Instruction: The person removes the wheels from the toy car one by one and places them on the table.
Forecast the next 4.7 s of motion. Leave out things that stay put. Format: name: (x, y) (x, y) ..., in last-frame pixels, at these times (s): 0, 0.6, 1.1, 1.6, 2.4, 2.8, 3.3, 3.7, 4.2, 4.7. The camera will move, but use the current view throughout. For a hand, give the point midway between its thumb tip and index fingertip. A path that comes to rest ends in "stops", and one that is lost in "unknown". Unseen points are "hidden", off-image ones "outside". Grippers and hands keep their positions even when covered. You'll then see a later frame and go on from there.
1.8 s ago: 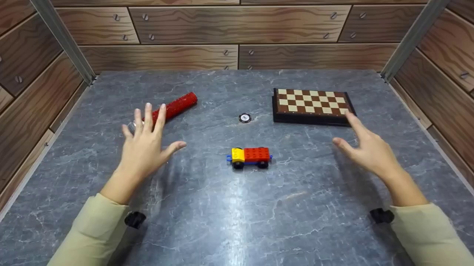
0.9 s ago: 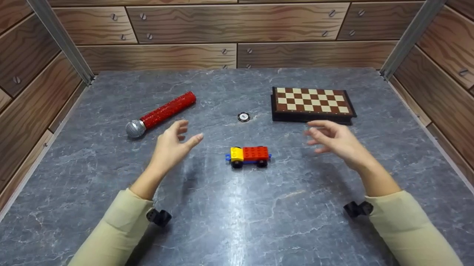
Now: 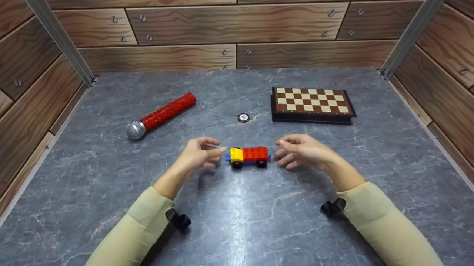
red and yellow toy block car: (249, 155) (249, 156) (249, 153) (250, 143) (243, 133) (240, 135) (238, 141) (240, 144) (244, 147) (246, 147)
black toy wheel: hidden hidden hidden hidden hidden (237, 119) (240, 123) (245, 126) (250, 129) (253, 129)
black toy wheel: hidden hidden hidden hidden hidden (255, 138) (251, 148) (253, 152) (256, 156) (257, 155)
left hand: (230, 149) (237, 154) (240, 154) (240, 144) (235, 127) (236, 125) (237, 126) (241, 128) (246, 131) (248, 131)
right hand: (284, 147) (277, 153) (274, 152) (275, 144) (266, 143) (262, 147) (265, 141) (263, 132) (258, 132) (258, 133)

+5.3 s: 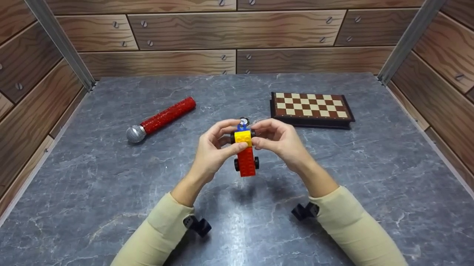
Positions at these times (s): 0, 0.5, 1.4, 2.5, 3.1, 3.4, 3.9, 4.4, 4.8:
black toy wheel: (253, 134) (252, 137) (255, 143) (257, 144) (265, 131) (262, 131) (264, 132) (269, 127) (273, 133)
black toy wheel: (256, 163) (254, 165) (255, 171) (258, 174) (254, 164) (252, 164) stops
right hand: (258, 138) (258, 140) (260, 148) (261, 149) (270, 139) (268, 137) (270, 136) (277, 129) (280, 136)

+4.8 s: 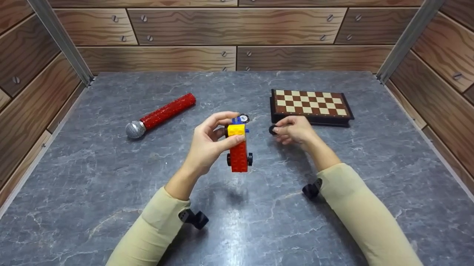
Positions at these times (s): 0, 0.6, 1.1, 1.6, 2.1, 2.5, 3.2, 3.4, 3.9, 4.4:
red and yellow toy block car: (238, 147) (239, 148) (238, 148) (237, 147) (236, 144) (234, 142) (230, 137) (230, 138) (231, 137) (235, 131)
black toy wheel: (273, 129) (270, 143) (269, 145) (269, 145) hidden hidden hidden hidden hidden hidden
black toy wheel: (250, 159) (251, 160) (250, 159) (250, 159) (248, 156) (248, 153) (245, 147) (244, 149) (246, 145) (249, 139)
left hand: (247, 130) (248, 131) (248, 131) (247, 129) (243, 127) (241, 124) (236, 119) (237, 120) (239, 125) (241, 126)
right hand: (280, 133) (276, 144) (278, 144) (276, 137) (266, 141) (257, 145) (248, 152) (248, 153) (251, 149) (254, 144)

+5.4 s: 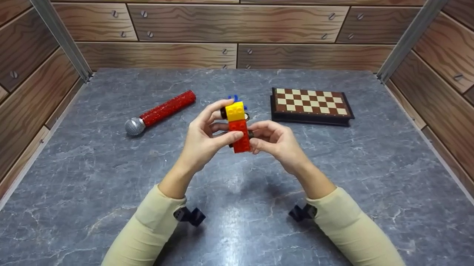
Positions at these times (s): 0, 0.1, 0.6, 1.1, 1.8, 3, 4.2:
black toy wheel: (251, 135) (250, 135) (252, 140) (251, 144) (254, 145) (256, 149) (259, 138)
left hand: (243, 121) (242, 121) (244, 123) (246, 126) (245, 125) (250, 129) (238, 119)
right hand: (256, 139) (256, 139) (257, 144) (256, 149) (258, 150) (260, 155) (267, 142)

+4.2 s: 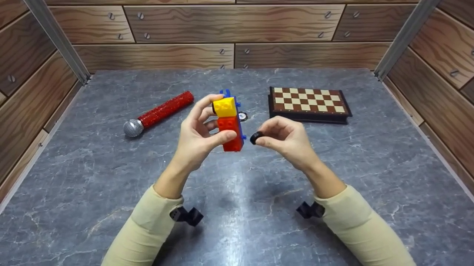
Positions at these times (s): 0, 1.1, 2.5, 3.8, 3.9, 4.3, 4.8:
red and yellow toy block car: (229, 123) (228, 122) (229, 123) (233, 126) (233, 126) (234, 127) (240, 131)
black toy wheel: (256, 137) (276, 128) (283, 140) stops
left hand: (235, 119) (233, 117) (235, 118) (239, 121) (239, 121) (241, 121) (247, 126)
right hand: (264, 141) (285, 132) (291, 142) (287, 129) (284, 129) (278, 123) (264, 128)

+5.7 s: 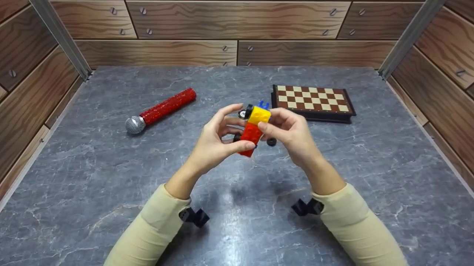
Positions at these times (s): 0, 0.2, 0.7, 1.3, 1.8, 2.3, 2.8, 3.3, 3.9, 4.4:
red and yellow toy block car: (253, 130) (259, 122) (259, 117) (250, 115) (244, 114) (238, 115) (235, 116) (228, 118) (230, 125) (233, 126)
left hand: (254, 128) (255, 129) (250, 127) (240, 121) (233, 115) (227, 109) (224, 109) (223, 108) (232, 112) (235, 115)
right hand: (266, 126) (273, 118) (276, 115) (278, 113) (273, 118) (265, 125) (261, 127) (260, 128) (255, 136) (252, 135)

